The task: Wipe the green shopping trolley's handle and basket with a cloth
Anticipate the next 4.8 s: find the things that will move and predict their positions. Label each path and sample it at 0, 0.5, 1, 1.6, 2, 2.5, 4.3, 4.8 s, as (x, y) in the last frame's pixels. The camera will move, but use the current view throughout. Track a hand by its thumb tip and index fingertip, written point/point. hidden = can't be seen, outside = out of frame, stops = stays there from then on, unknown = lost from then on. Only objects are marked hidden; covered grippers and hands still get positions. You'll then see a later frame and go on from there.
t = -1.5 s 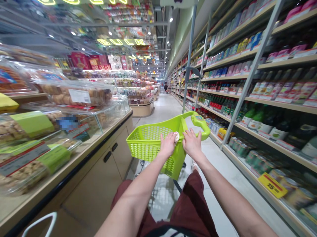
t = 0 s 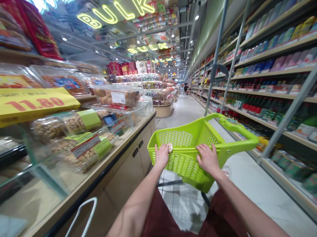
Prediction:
green shopping trolley: (192, 150) (192, 153) (193, 154) (192, 153) (193, 154) (193, 154) (173, 142) (174, 143)
small white cloth: (170, 147) (151, 147) (165, 149) (164, 148) (182, 150) (177, 149) (183, 139) hidden
left hand: (167, 150)/(170, 146) (149, 150)/(151, 146) (160, 154)/(163, 147) (162, 153)/(164, 146) (178, 154)/(181, 147) (174, 153)/(176, 146) (186, 142)/(183, 143) (187, 154)/(185, 148)

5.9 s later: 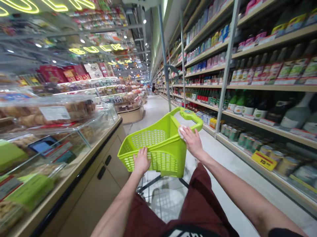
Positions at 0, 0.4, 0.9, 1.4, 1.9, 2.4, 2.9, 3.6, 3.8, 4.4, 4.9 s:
small white cloth: (182, 132) (181, 132) (180, 147) (178, 147) (167, 148) (156, 146) (143, 144) (133, 154) (136, 164) (130, 165) (137, 162)
left hand: (148, 159)/(147, 148) (148, 160)/(147, 148) (149, 160)/(147, 148) (161, 166)/(160, 152) (161, 171)/(159, 156) (153, 170)/(151, 156) (144, 171)/(140, 158) (132, 176)/(128, 164) (129, 180)/(126, 167) (125, 182)/(121, 169) (133, 176)/(130, 163)
right hand: (189, 138)/(182, 130) (188, 140)/(181, 132) (187, 154)/(179, 148) (186, 154)/(178, 148) (173, 154)/(166, 149) (162, 154)/(154, 148) (150, 154)/(142, 149) (138, 161)/(131, 157) (139, 168)/(132, 166) (132, 170)/(127, 168) (140, 166)/(134, 164)

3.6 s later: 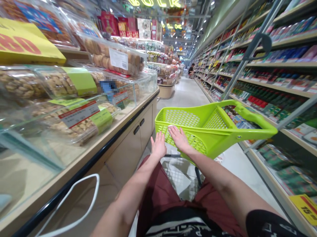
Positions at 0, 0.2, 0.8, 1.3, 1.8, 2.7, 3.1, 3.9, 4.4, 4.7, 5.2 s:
small white cloth: (171, 128) (170, 138) (163, 136) (171, 137) (180, 139) (199, 130) (203, 134) (228, 140) (214, 133) (203, 135) (189, 139)
left hand: (164, 146)/(163, 134) (161, 148)/(160, 136) (157, 148)/(156, 136) (166, 147)/(166, 135) (173, 149)/(174, 136) (189, 149)/(190, 136) (192, 150)/(195, 137) unknown
right hand: (174, 137)/(168, 130) (171, 143)/(165, 138) (164, 141)/(160, 137) (173, 142)/(168, 137) (183, 146)/(177, 140) (203, 141)/(197, 132) (207, 146)/(201, 137) (234, 152)/(228, 142) (217, 144)/(212, 134) (208, 146)/(202, 137) (193, 148)/(186, 142)

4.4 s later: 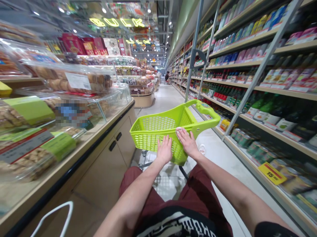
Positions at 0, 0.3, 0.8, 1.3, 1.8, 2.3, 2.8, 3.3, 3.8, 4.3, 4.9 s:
small white cloth: (179, 131) (171, 135) (162, 142) (155, 142) (149, 142) (142, 140) (132, 133) (142, 127) (191, 121) (206, 116) (182, 124)
left hand: (170, 151)/(171, 138) (165, 152)/(166, 140) (158, 152)/(159, 140) (149, 153)/(149, 141) (142, 153)/(142, 141) (138, 154)/(137, 142) (134, 154)/(133, 143) (138, 151)/(137, 140) (156, 140)/(156, 129) (157, 144)/(160, 132) (148, 147)/(150, 135)
right hand: (183, 140)/(177, 132) (177, 144)/(170, 137) (166, 149)/(160, 145) (159, 148)/(153, 145) (153, 148)/(147, 145) (145, 145)/(140, 142) (136, 140)/(130, 137) (146, 136)/(139, 132) (196, 125)/(189, 121) (210, 122)/(205, 116) (185, 129)/(180, 124)

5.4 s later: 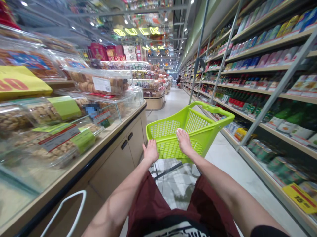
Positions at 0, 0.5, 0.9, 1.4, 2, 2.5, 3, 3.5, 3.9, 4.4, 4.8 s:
green shopping trolley: (185, 133) (187, 133) (183, 131) (183, 131) (182, 131) (183, 130) (184, 130) (184, 130) (182, 132) (179, 132) (175, 128)
small white cloth: (179, 132) (175, 135) (185, 133) (181, 143) (189, 144) (177, 141) (173, 142) (177, 142) (198, 143) (190, 145) (177, 142)
left hand: (156, 153)/(155, 140) (159, 154)/(160, 142) (170, 157)/(172, 144) (172, 156)/(175, 145) (167, 152)/(169, 142) (169, 155)/(170, 143) (166, 155)/(165, 142) (171, 155)/(173, 142) (170, 155)/(174, 144) (165, 155)/(169, 143) (165, 155)/(169, 143)
right hand: (182, 139)/(177, 132) (181, 140)/(174, 133) (189, 138)/(184, 132) (187, 151)/(180, 144) (195, 154)/(189, 145) (182, 152)/(176, 143) (179, 153)/(172, 143) (183, 153)/(176, 143) (202, 152)/(196, 143) (196, 149)/(190, 142) (183, 152)/(176, 143)

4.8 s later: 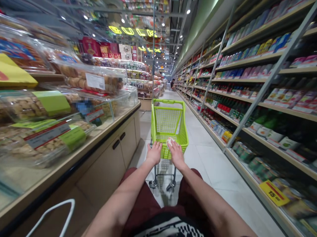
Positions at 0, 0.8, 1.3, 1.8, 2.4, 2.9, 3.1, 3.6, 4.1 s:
small white cloth: (169, 142) (178, 140) (165, 139) (153, 149) (164, 157) (167, 155) (174, 152) (177, 150) (181, 150)
left hand: (157, 154)/(162, 143) (154, 153)/(157, 142) (150, 153)/(152, 141) (147, 162)/(147, 148) (156, 168)/(158, 154) (160, 168)/(162, 155) (162, 168)/(164, 155) (172, 163)/(176, 153) (173, 162)/(178, 152)
right hand: (175, 151)/(169, 143) (181, 147)/(176, 140) (170, 148)/(163, 140) (158, 157)/(152, 153) (166, 162)/(161, 157) (170, 162)/(165, 156) (178, 160)/(175, 153) (179, 161)/(175, 154) (182, 157)/(179, 150)

